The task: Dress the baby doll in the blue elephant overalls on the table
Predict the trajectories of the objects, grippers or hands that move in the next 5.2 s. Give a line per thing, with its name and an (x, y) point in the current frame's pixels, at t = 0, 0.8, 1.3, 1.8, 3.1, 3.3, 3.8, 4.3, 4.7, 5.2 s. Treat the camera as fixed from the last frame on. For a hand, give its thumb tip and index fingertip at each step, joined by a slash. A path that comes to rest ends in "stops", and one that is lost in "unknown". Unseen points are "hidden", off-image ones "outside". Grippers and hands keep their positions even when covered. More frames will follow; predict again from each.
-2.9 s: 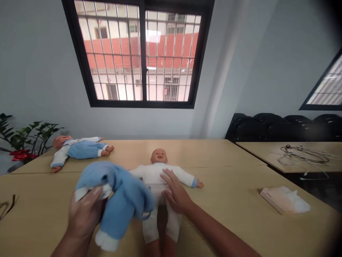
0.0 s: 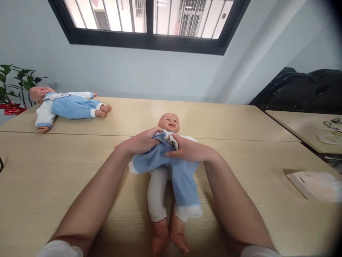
blue elephant overalls: (171, 164) (173, 162) (178, 165) (179, 183) (175, 251) (168, 244) (162, 232) (143, 220) (148, 200) (148, 196)
baby doll in white bodysuit: (168, 166) (168, 166) (168, 166) (168, 166) (169, 160) (172, 159) (172, 158) (172, 157) (173, 158) (174, 161)
left hand: (163, 140)/(167, 137) (163, 139)/(166, 138) (162, 136)/(166, 140) (165, 193)/(170, 182) (147, 251)/(150, 240) (143, 245)/(148, 244) (134, 238)/(135, 223) (119, 209)/(109, 221) (130, 204)/(122, 189) (134, 189)/(131, 182)
right hand: (167, 155)/(161, 144) (178, 148)/(170, 145) (174, 156)/(163, 145) (174, 185)/(166, 182) (156, 191)/(149, 187) (164, 173)/(150, 158) (163, 183)/(151, 178) (160, 182)/(151, 177) (158, 175)/(151, 169) (156, 179)/(147, 164)

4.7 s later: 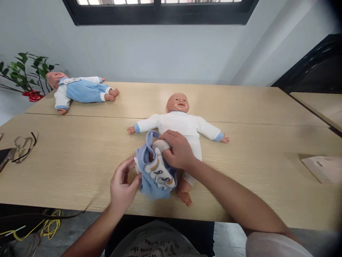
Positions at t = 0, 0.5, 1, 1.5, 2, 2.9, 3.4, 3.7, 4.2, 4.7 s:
blue elephant overalls: (155, 170) (155, 166) (151, 170) (168, 145) (166, 151) (175, 171) (179, 175) (182, 171) (181, 164) (183, 159)
left hand: (140, 171)/(133, 159) (143, 160)/(140, 155) (133, 164)/(131, 161) (143, 188)/(134, 176) (150, 196)/(146, 179) (159, 155)/(155, 157) (191, 149)/(182, 145) (195, 130)/(189, 141) (196, 136)/(189, 143) (196, 146)/(200, 146)
right hand: (165, 148)/(158, 143) (162, 152)/(154, 138) (160, 174)/(160, 175) (185, 103)/(187, 105) (182, 166)/(188, 152) (196, 145)/(196, 140) (205, 130)/(200, 135) (191, 154)/(186, 155) (198, 168)/(185, 141) (202, 149)/(193, 138)

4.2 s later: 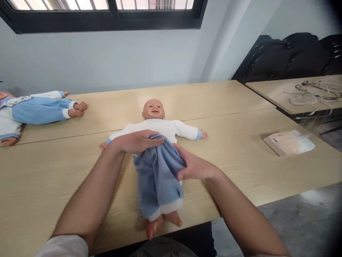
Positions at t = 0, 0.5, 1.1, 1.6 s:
left hand: (169, 142)/(166, 149) (170, 152)/(177, 150) (169, 150)/(170, 154) (173, 164)/(176, 144)
right hand: (175, 176)/(161, 147) (177, 153)/(168, 143) (180, 154)/(168, 147) (171, 154)/(169, 147)

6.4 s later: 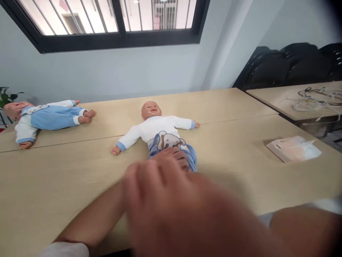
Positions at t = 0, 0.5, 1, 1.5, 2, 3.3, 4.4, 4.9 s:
blue elephant overalls: hidden (175, 158) (173, 146) (176, 148) (177, 157) (170, 153) stops
right hand: (149, 198)/(145, 178) (184, 156)/(177, 153) (182, 127)/(184, 131) (205, 157)/(197, 154) (202, 173)/(203, 158) (180, 199)/(182, 181) (213, 165)/(203, 170) (185, 179)/(189, 168)

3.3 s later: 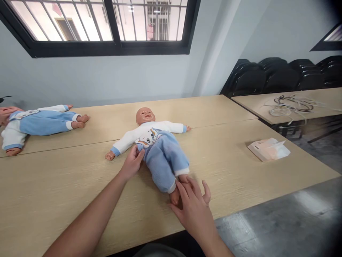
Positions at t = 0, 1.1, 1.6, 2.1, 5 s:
baby doll in white bodysuit: (156, 143) (151, 143) (152, 144) (150, 144) (150, 148)
left hand: (146, 148)/(146, 148) (151, 160)/(151, 154) (146, 158)/(148, 152) (155, 167)/(156, 162) (140, 205)/(136, 185)
right hand: (172, 199)/(174, 181) (199, 165)/(192, 171) (176, 179)/(180, 169) (192, 149)/(194, 153) unknown

